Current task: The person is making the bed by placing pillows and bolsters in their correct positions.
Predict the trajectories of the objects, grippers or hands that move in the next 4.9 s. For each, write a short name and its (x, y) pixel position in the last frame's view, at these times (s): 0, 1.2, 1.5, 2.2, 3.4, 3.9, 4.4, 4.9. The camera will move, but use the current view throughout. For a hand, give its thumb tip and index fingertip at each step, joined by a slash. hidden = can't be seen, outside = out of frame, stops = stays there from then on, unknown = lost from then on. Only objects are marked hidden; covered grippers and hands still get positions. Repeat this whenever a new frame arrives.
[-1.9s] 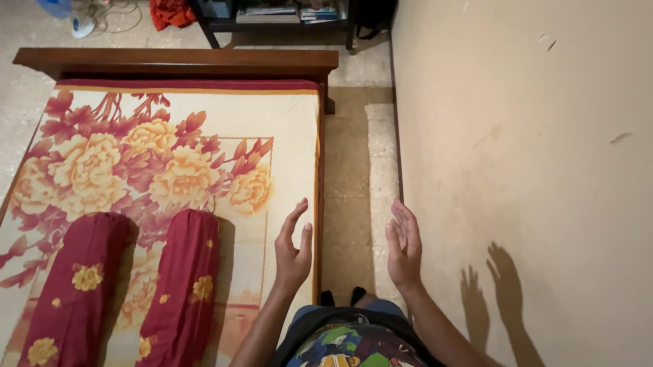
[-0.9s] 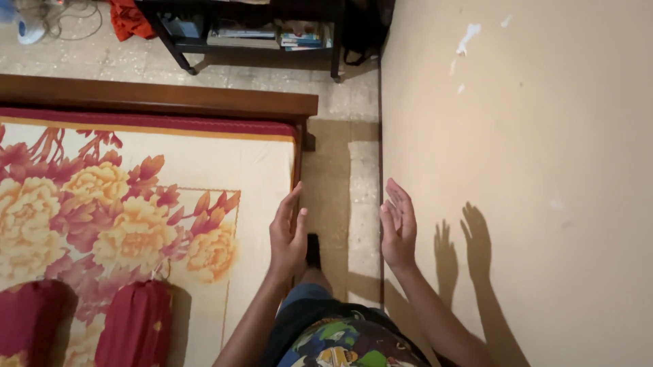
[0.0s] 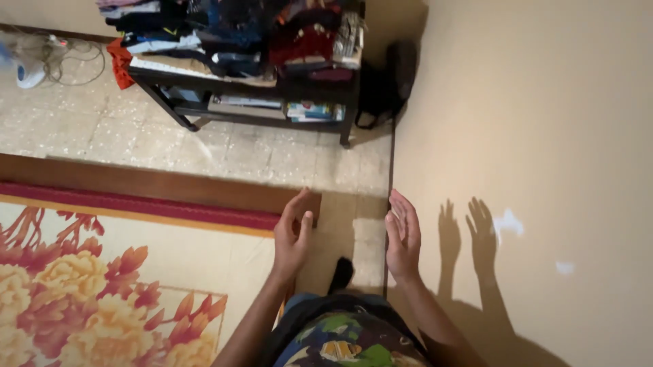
left hand: (310, 216)/(306, 194) (271, 48)/(259, 37) (258, 51)/(240, 43) (219, 90)/(199, 89) (87, 69)/(69, 75) outside outside outside
right hand: (390, 217)/(396, 196) (328, 24)/(323, 12) (304, 9)/outside (241, 25)/(225, 19) (116, 3)/outside outside outside outside

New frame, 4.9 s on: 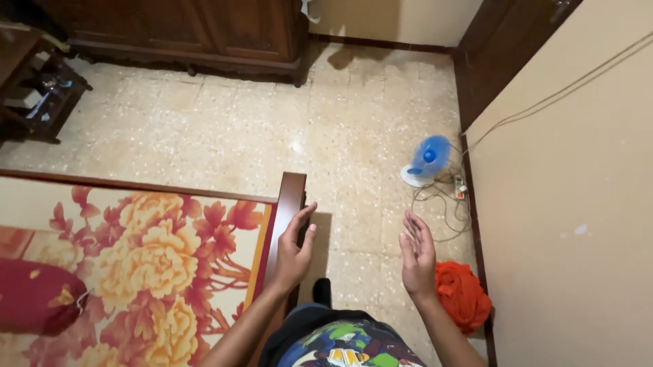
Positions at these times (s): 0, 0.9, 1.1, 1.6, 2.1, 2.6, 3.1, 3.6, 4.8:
left hand: (314, 229)/(315, 208) (353, 87)/(349, 77) (346, 67)/(341, 57) (323, 22)/(316, 13) (310, 6)/(299, 1) (286, 12)/(269, 10) (273, 19)/(257, 19) (245, 15)/(230, 15) outside
right hand: (404, 235)/(410, 216) (400, 83)/(400, 70) (392, 61)/(392, 50) (370, 17)/(368, 9) outside outside outside outside outside

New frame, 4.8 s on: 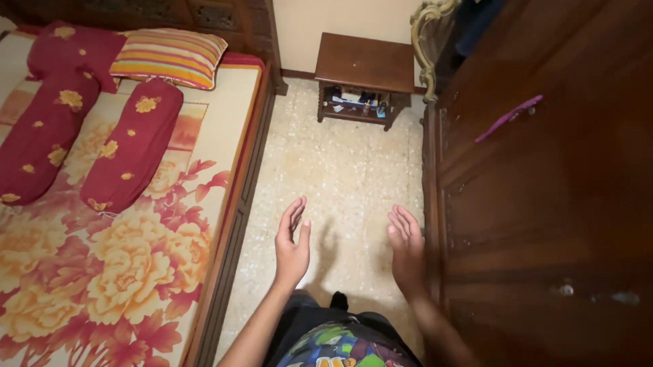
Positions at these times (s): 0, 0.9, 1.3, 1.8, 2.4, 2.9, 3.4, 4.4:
left hand: (307, 223)/(300, 201) (298, 86)/(291, 71) (279, 66)/(266, 54) (237, 87)/(218, 82) (238, 106)/(219, 108) (239, 106)/(219, 110) (221, 117)/(201, 122) (218, 115)/(197, 118)
right hand: (392, 228)/(397, 208) (365, 85)/(368, 70) (345, 47)/(343, 33) (299, 36)/(291, 24) (266, 24)/(252, 15) (254, 30)/(239, 24) (247, 32)/(233, 24) (245, 29)/(232, 21)

